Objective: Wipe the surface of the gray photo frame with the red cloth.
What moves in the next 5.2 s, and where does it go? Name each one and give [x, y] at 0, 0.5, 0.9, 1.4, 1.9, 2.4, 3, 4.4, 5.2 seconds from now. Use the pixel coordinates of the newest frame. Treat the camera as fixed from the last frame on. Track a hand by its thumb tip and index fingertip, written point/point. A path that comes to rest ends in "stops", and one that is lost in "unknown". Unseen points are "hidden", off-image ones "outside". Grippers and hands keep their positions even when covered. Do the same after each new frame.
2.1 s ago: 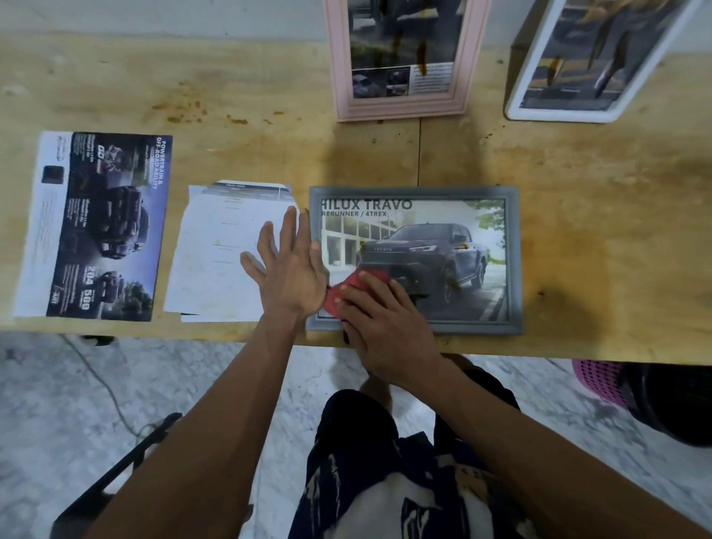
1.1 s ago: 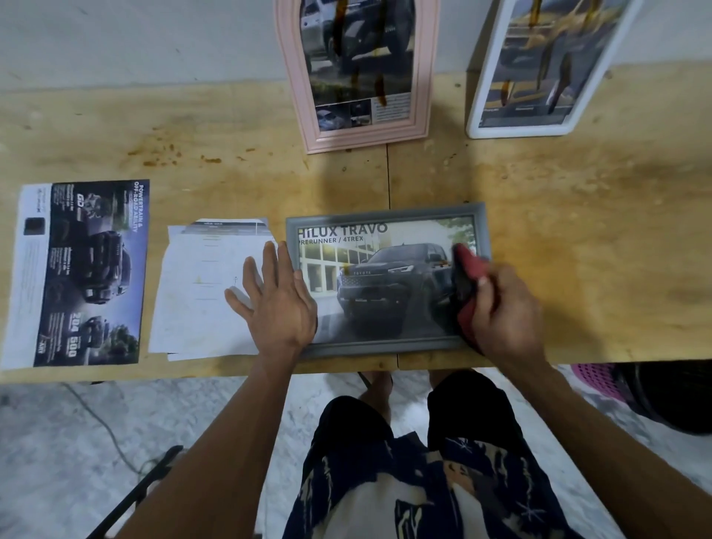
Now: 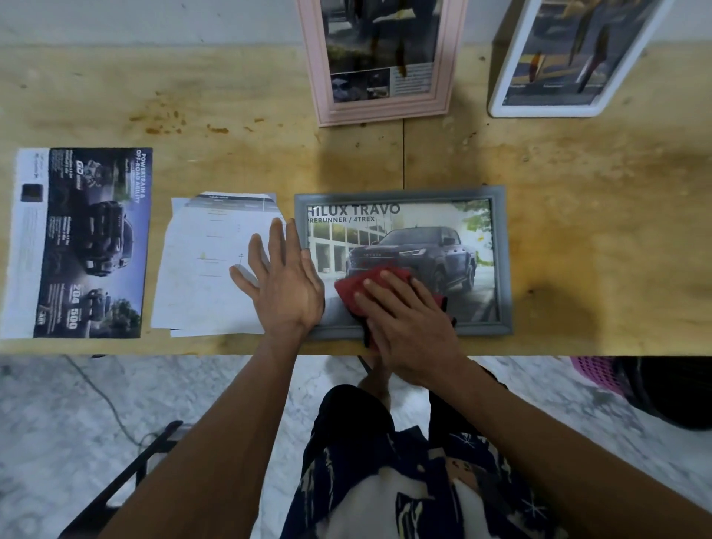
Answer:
red cloth: [373, 289] [453, 210] [421, 272] [459, 214] [454, 265] [451, 219] [379, 220] [325, 278] [494, 264]
right hand: [374, 323]/[362, 294] [441, 232]/[445, 201] [417, 310]/[407, 276] [457, 265]/[456, 207] [472, 308]/[465, 282] [468, 221]/[464, 209] [387, 227]/[391, 214] [321, 316]/[323, 301] [506, 267]/[513, 249]

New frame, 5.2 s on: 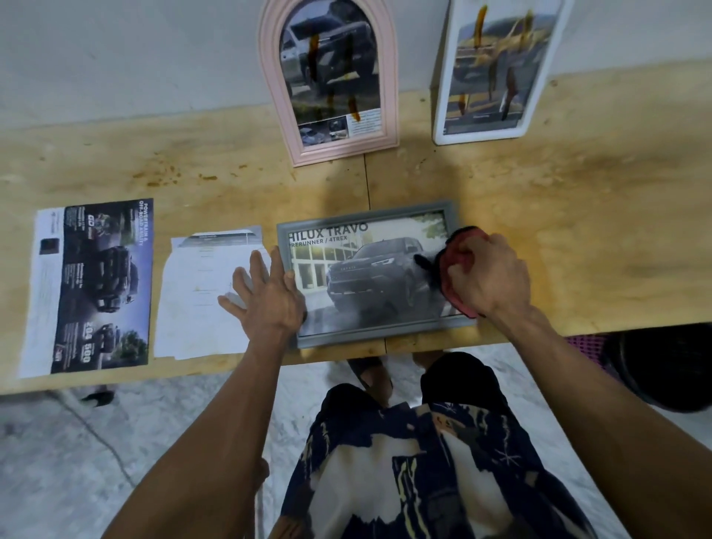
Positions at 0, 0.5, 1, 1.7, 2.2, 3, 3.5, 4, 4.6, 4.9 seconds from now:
red cloth: [457, 267] [490, 255] [519, 259] stops
gray photo frame with truck picture: [375, 275] [374, 275] [373, 274] [362, 258] [346, 296] [201, 283] [129, 121] [142, 97] [141, 94] [139, 92]
left hand: [285, 272]/[275, 250] [286, 271]/[277, 250] [287, 275]/[279, 279] [258, 261]/[261, 271] [208, 299]/[235, 329] [39, 302]/[58, 308] [13, 131]/[18, 128] [44, 117]/[45, 98] [34, 107]/[49, 99] [29, 103]/[42, 96]
right hand: [459, 265]/[465, 250] [476, 284]/[496, 266] [458, 269]/[468, 250] [474, 231]/[466, 239] [475, 256]/[458, 263] [323, 239]/[313, 226] [228, 99]/[227, 92] [229, 85]/[237, 72] [237, 86]/[238, 71] [227, 82]/[240, 61]

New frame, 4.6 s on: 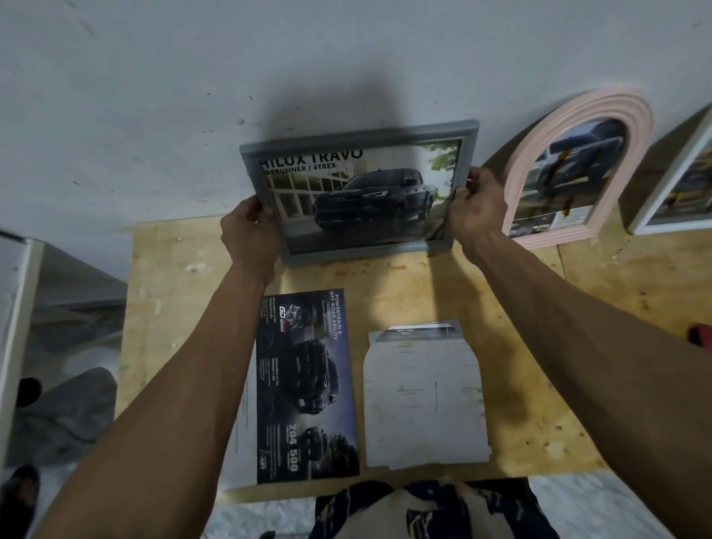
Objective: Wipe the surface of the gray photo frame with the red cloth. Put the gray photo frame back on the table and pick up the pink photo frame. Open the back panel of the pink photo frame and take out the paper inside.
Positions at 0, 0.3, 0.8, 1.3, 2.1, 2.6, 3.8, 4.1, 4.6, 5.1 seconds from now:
pink arched photo frame: [572, 173] [572, 173] [572, 173] [563, 175] [628, 306] [703, 391] [586, 383] [581, 380] [569, 375] [560, 371]
brown arched back panel: hidden hidden hidden hidden hidden hidden [606, 393] [602, 390] [592, 385] [582, 381]
arched car brochure cutout printed ADVANCED: [568, 177] [568, 177] [568, 177] [566, 177] [642, 307] outside hidden hidden hidden hidden
left hand: [265, 211]/[275, 201] [265, 209]/[267, 198] [386, 209]/[376, 208] [508, 196]/[495, 190] [572, 318]/[557, 317] [589, 400]/[590, 407] [551, 423]/[525, 408] [557, 421]/[529, 401] [539, 393]/[511, 400] [547, 382]/[506, 390]
right hand: [473, 191]/[465, 174] [467, 189]/[472, 166] [558, 209]/[557, 198] [618, 180]/[621, 158] outside/[705, 279] outside [672, 413]/[673, 372] [652, 421]/[664, 367] [648, 421]/[659, 367] [646, 420]/[658, 369]

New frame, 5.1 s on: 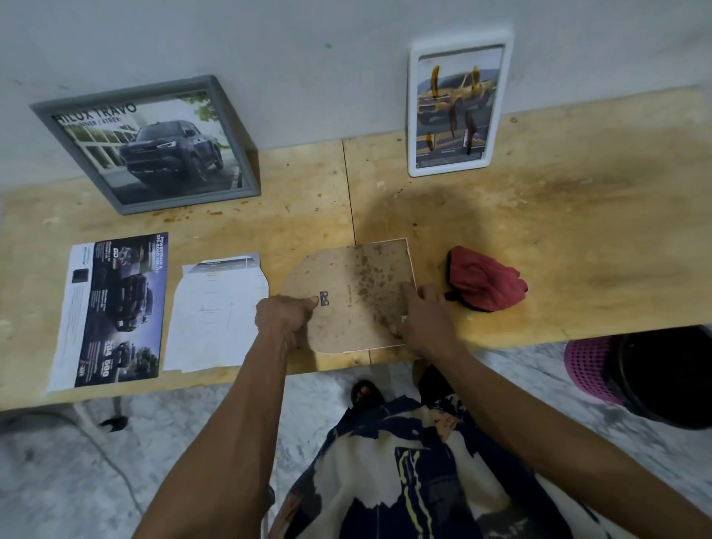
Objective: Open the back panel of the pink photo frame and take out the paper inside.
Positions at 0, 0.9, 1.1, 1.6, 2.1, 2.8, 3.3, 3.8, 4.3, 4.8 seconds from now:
brown arched back panel: [349, 297] [337, 299] [336, 299] [327, 302] [321, 286] [332, 200] stops
arched car brochure cutout printed ADVANCED: hidden [397, 273] [397, 273] [397, 273] [397, 273] [397, 273] [397, 273] [397, 273] [352, 297] [353, 298]
left hand: [322, 299]/[301, 312] [297, 305]/[286, 313] [295, 305]/[285, 311] [280, 313]/[282, 307] [273, 306]/[276, 299] [296, 210]/[262, 204] [294, 210]/[281, 206] [294, 218]/[276, 213] [315, 299]/[303, 306] [321, 305]/[303, 302]
right hand: [390, 323]/[406, 282] [397, 309]/[406, 279] [395, 309]/[403, 276] [399, 310]/[405, 283] [388, 281]/[397, 270] [392, 204]/[391, 191] [380, 204]/[379, 200] [371, 210]/[381, 201] [386, 294]/[391, 268] [385, 310]/[388, 281]

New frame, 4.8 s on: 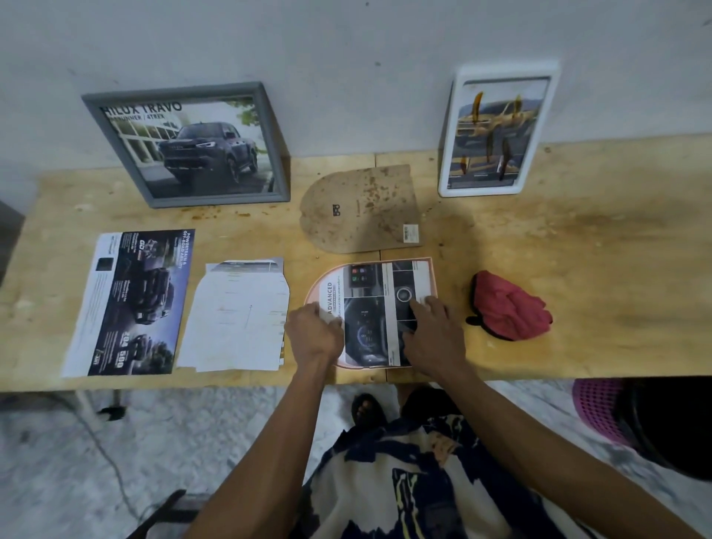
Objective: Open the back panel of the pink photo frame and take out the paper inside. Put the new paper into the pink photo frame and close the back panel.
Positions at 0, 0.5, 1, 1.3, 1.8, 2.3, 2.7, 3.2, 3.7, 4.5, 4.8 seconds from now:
arched car brochure cutout printed ADVANCED: [375, 313] [373, 308] [325, 323] [305, 313] [190, 305] [126, 307] stops
white arched paper: [235, 317] [235, 317] [235, 317] [235, 317] [235, 317] [235, 317] [235, 317] [235, 317] [246, 316] [224, 278] [267, 300]
left hand: [342, 317]/[324, 313] [329, 310]/[327, 302] [272, 316]/[260, 307] [267, 353]/[248, 343] [145, 332]/[130, 314] [71, 313]/[70, 297] [87, 322]/[79, 314] [103, 316]/[84, 302] [198, 325]/[186, 316] [194, 311]/[188, 297] [242, 335]/[232, 322]
right hand: [407, 329]/[411, 299] [412, 310]/[421, 279] [370, 277]/[367, 280] [356, 285]/[351, 287] [242, 299]/[234, 300] [162, 316]/[156, 313] [160, 317]/[159, 307] [186, 297]/[195, 316] [268, 329]/[283, 316] [260, 301]/[302, 289] [299, 323]/[306, 297]

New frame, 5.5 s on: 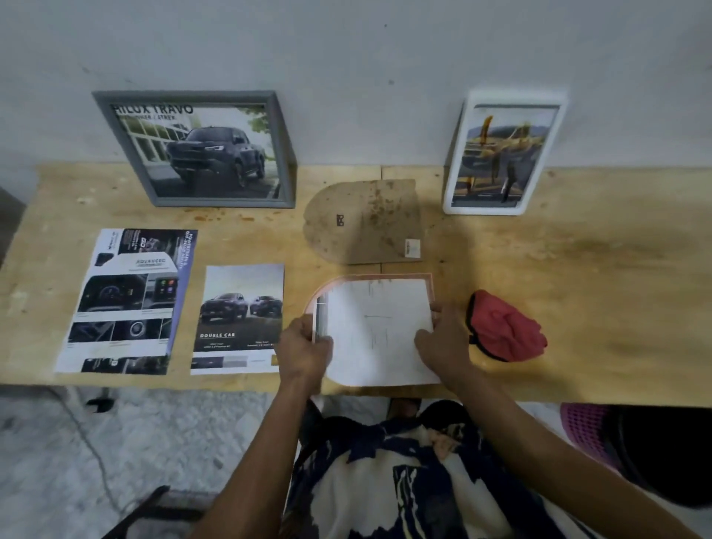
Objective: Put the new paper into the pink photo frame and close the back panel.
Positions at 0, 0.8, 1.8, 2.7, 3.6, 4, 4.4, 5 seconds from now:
brown arched back panel: [364, 221] [364, 221] [364, 221] [363, 221] [384, 320] [406, 327] [382, 326] [370, 326]
white arched paper: [373, 331] [371, 326] [385, 334] [366, 366] [366, 366] [366, 366] [366, 366] hidden
left hand: [324, 340]/[321, 335] [341, 340]/[320, 310] [343, 292]/[317, 279] [330, 224]/[310, 222] [331, 328]/[321, 320] [315, 330]/[315, 318] [314, 319]/[317, 327] [330, 326]/[316, 323]
right hand: [424, 335]/[429, 312] [416, 340]/[425, 305] [406, 289]/[416, 268] [409, 225]/[423, 218] [419, 322]/[453, 296] [442, 329]/[474, 305] [414, 327]/[445, 308] [404, 328]/[430, 308]

